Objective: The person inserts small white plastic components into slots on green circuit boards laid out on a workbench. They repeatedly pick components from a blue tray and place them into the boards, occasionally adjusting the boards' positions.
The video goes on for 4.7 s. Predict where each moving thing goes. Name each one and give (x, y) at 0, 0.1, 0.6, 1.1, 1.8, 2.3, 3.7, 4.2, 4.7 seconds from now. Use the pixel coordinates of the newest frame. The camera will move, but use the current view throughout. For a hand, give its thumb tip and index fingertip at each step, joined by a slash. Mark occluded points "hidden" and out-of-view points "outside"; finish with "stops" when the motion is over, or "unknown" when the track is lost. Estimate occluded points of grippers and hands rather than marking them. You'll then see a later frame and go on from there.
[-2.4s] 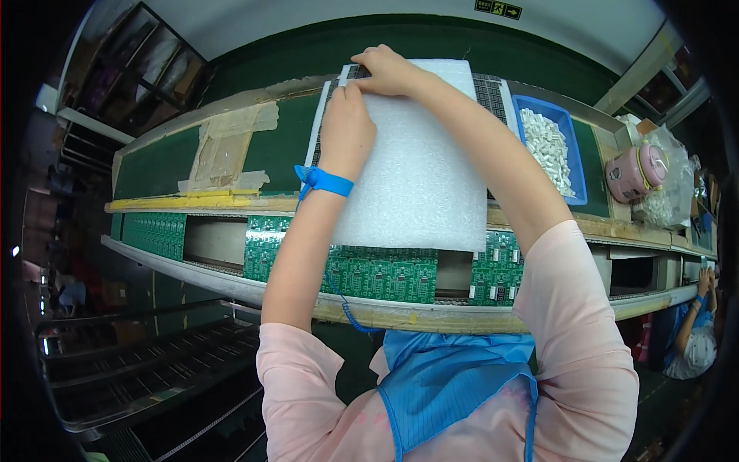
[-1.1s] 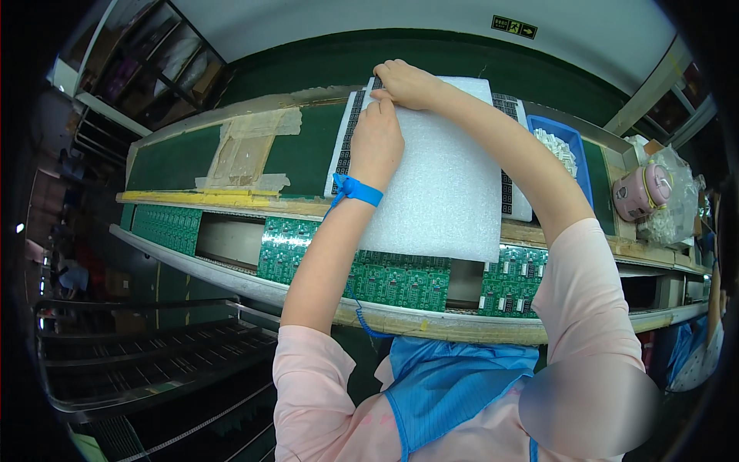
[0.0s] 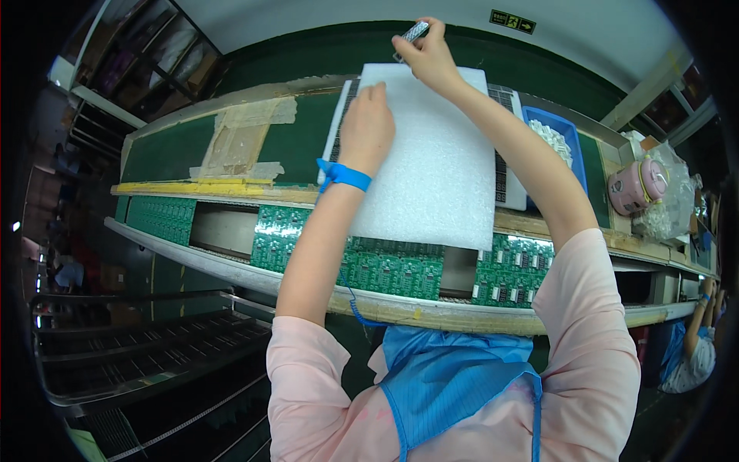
black seven-segment display: hidden hidden hidden hidden hidden hidden hidden (479, 276) (492, 253)
strip of seven-segment displays: (411, 37) (418, 39) (497, 284) (504, 309) (469, 280) (474, 286) (479, 289) hidden hidden
left hand: (380, 103)/(379, 87) (375, 102)/(371, 80) (485, 263)/(514, 269) (513, 309)/(509, 307) (476, 275)/(470, 267) (479, 283)/(474, 274) (486, 272)/(481, 290) (484, 275)/(477, 288) (482, 280)/(477, 270)
right hand: (393, 46)/(411, 27) (402, 60)/(408, 49) (488, 305)/(505, 260) (517, 311)/(513, 299) (510, 251)/(511, 237) (511, 262)/(511, 256) (488, 295)/(486, 264) (487, 288)/(482, 271) (494, 261)/(509, 249)

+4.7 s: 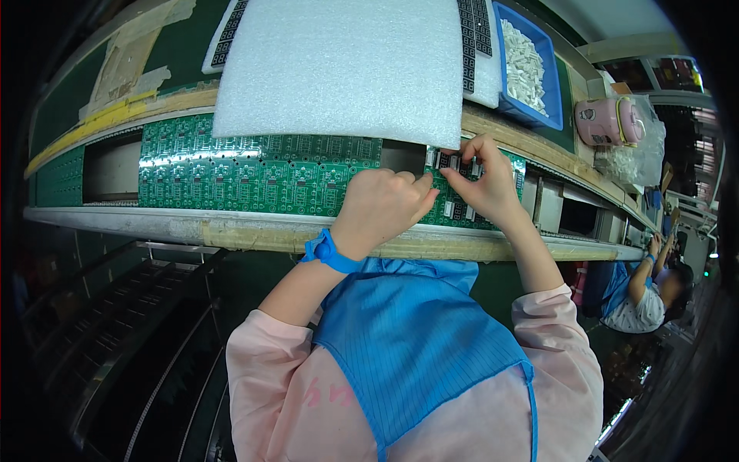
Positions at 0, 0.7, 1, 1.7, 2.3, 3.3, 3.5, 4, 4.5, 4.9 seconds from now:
black seven-segment display: hidden hidden hidden hidden (444, 217) (474, 248) (457, 246) (467, 235) (440, 208) (439, 208)
strip of seven-segment displays: hidden hidden hidden hidden (418, 249) (431, 273) (413, 280) (421, 240) hidden hidden
left hand: (431, 193)/(425, 181) (434, 194)/(425, 182) (434, 195)/(426, 183) (435, 196)/(428, 182) (431, 193)/(450, 181) (436, 261)/(453, 247) (444, 247)/(458, 254) (448, 238)/(450, 228) (410, 188)/(425, 173) (412, 191)/(425, 174)
right hand: (446, 171)/(468, 158) (446, 172)/(474, 159) (446, 173)/(474, 158) (451, 175)/(451, 163) (448, 228)/(441, 206) (463, 272)/(467, 242) (467, 266)/(457, 249) (469, 246)/(476, 214) (437, 217)/(455, 202) (437, 218)/(460, 207)

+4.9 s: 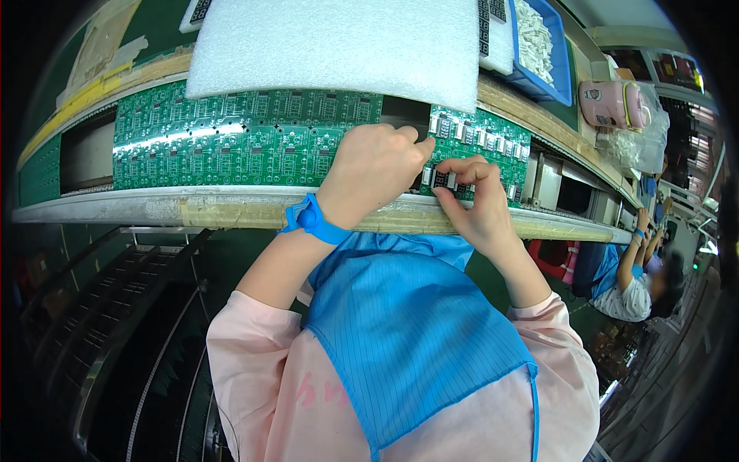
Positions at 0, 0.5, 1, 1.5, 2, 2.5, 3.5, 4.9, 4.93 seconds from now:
green circuit board panel with white connectors: (478, 152) (478, 152) (478, 152) (478, 152) (478, 152) (478, 152) (478, 152) (580, 193) (583, 194)
long green circuit board panel: (256, 139) (256, 139) (256, 139) (256, 139) (256, 139) (256, 139) (256, 139) (277, 124) (263, 127)
black seven-segment display: (441, 179) (444, 179) (448, 179) (441, 184) (408, 176) (423, 178) hidden (509, 191) (509, 191)
left hand: (411, 160)/(425, 142) (413, 159)/(426, 143) (414, 159)/(427, 142) (417, 163)/(428, 145) (417, 188)/(419, 172) (397, 185)/(409, 162) (388, 181)/(400, 160) (276, 135)/(262, 112) (247, 131)/(232, 112)
right hand: (438, 190)/(464, 178) (439, 190)/(466, 178) (440, 189)/(468, 181) (443, 199)/(446, 178) (455, 192)/(467, 164) (447, 188)/(458, 166) (448, 186)/(448, 177) (524, 183)/(529, 186) (536, 185)/(541, 189)

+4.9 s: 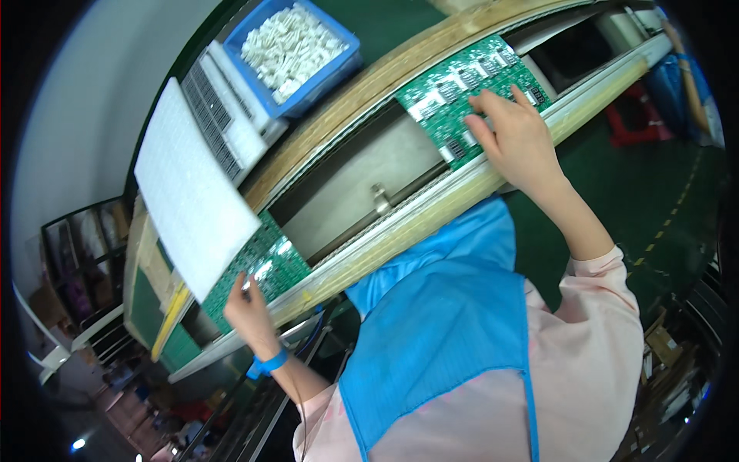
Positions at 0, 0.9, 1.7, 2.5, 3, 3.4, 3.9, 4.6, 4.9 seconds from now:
green circuit board panel with white connectors: (471, 100) (582, 16) (582, 16) hidden hidden hidden hidden hidden hidden
long green circuit board panel: (261, 266) (319, 221) stops
black seven-segment display: hidden hidden (391, 232) (392, 130) (386, 137) stops
left hand: (252, 278)/(240, 273) (308, 236)/(298, 238) (410, 243)/(359, 168) (388, 191)/(381, 186) (390, 190)/(385, 186) stops
right hand: (465, 121)/(479, 115) (474, 82)/(458, 63) (405, 233)/(378, 228) (387, 154)/(387, 124) (401, 141)/(387, 133) stops

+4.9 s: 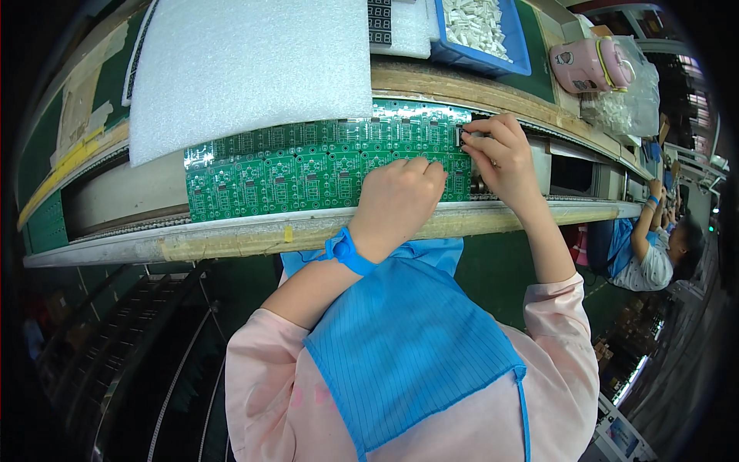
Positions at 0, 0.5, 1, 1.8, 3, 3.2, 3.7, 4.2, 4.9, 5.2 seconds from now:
black seven-segment display: (462, 136) (463, 136) (462, 135) (457, 136) hidden hidden (444, 133) (444, 135) (461, 135) (461, 135)
black seven-segment display: hidden hidden hidden hidden hidden hidden hidden hidden (425, 204) (452, 200)
left hand: (439, 179)/(434, 171) (440, 180)/(435, 173) (441, 181)/(435, 171) (450, 150)/(451, 130) (436, 148)/(435, 142) (436, 148)/(435, 143) (425, 141)/(427, 134) (421, 142)/(423, 136) (436, 130)/(417, 119) (436, 178)/(430, 134)
right hand: (468, 148)/(468, 138) (470, 147)/(469, 139) (469, 150)/(469, 139) (458, 154)/(461, 138) (437, 165)/(437, 149) (435, 163)/(438, 144) (430, 162)/(435, 150) (432, 162)/(436, 162) (441, 216)/(454, 183) (460, 206)/(467, 190)

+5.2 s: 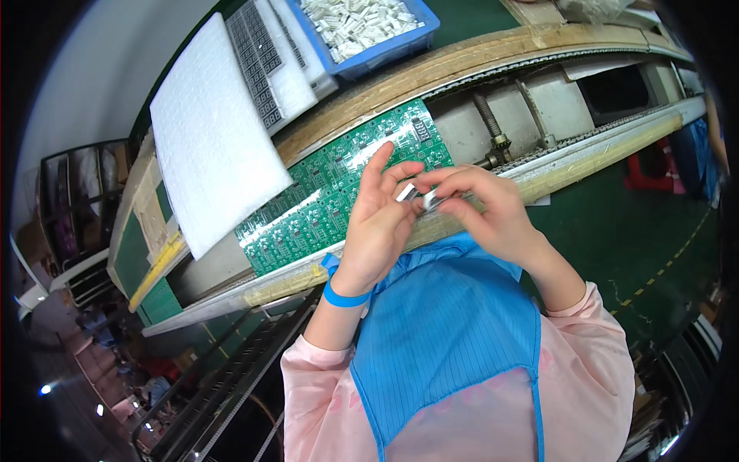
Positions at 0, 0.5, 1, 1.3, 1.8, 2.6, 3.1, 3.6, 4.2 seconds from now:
black seven-segment display: (432, 200) (450, 167) (445, 175) stops
strip of seven-segment displays: (406, 193) (409, 179) (397, 192) hidden hidden (406, 189) (422, 190) (406, 192) (399, 198)
left hand: (404, 187)/(395, 143) (399, 192)/(400, 182) (394, 216)/(403, 198) (401, 206)/(410, 184) (413, 205)/(407, 183) (410, 201)/(406, 183) (419, 204)/(419, 190) (404, 205)/(405, 195) (397, 210)/(397, 199)
right hand: (441, 203)/(437, 186) (473, 175)/(455, 164) (465, 184)/(453, 174) (460, 186)/(454, 166) (464, 183)/(454, 170) (465, 181)/(457, 176) (454, 177)/(452, 167) (458, 169)/(434, 144) (453, 175)/(430, 150)

